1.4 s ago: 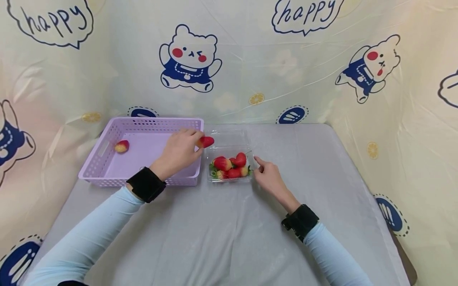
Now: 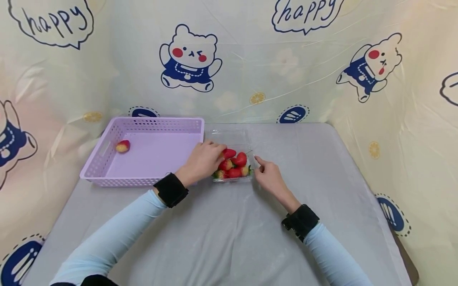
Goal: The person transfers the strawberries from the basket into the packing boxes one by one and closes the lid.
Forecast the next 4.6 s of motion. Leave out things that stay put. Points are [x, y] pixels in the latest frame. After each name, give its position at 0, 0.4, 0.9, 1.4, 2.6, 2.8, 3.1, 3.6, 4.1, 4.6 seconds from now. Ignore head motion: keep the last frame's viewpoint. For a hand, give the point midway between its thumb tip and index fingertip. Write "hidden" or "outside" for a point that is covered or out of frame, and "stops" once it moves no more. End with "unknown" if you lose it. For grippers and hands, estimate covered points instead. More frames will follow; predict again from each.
left hand: [219, 155] [220, 155] [219, 154] [220, 154] [217, 150] [216, 148] [213, 145] [202, 139] [188, 132] [175, 128]

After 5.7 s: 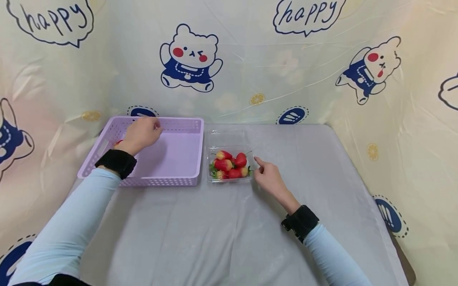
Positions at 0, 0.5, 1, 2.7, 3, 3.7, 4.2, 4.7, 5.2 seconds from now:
red strawberry: [119, 143] hidden hidden [135, 151] [137, 152] [141, 153] [142, 153] [149, 151] [158, 147]
left hand: [153, 128] [144, 129] [132, 136] [123, 150] unknown

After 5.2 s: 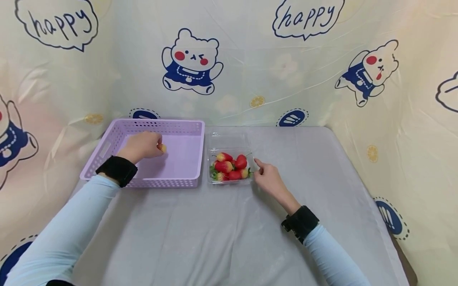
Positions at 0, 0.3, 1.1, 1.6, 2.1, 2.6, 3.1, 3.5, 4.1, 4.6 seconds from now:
red strawberry: [160, 149] [163, 150] [171, 149] [176, 150] [179, 150] [184, 150] [194, 154] [200, 158] [213, 164] [223, 168]
left hand: [154, 150] [156, 151] [165, 152] [170, 150] [173, 150] [178, 151] [188, 155] [195, 159] [208, 164] [216, 171]

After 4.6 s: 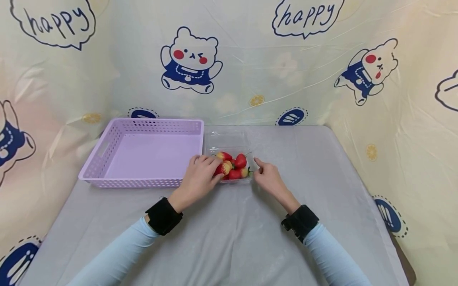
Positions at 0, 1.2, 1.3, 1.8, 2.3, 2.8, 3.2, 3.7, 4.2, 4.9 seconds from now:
red strawberry: [223, 168] [222, 172] [222, 172] [229, 176] stops
left hand: [216, 170] [215, 173] [214, 170] [212, 162] [209, 154] [206, 151] [209, 150] [209, 147] [207, 144] [208, 141]
right hand: [249, 165] [250, 164] [251, 164] [256, 168] [261, 163] [256, 150] [256, 150] [254, 150] [257, 148] [260, 143]

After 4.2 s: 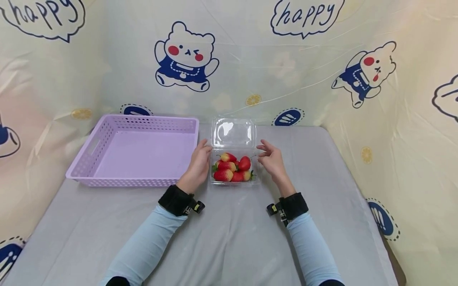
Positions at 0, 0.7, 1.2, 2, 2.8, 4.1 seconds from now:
left hand: [202, 144] [203, 141] [203, 160] [204, 172] stops
right hand: [253, 148] [256, 144] [257, 160] [254, 172] stops

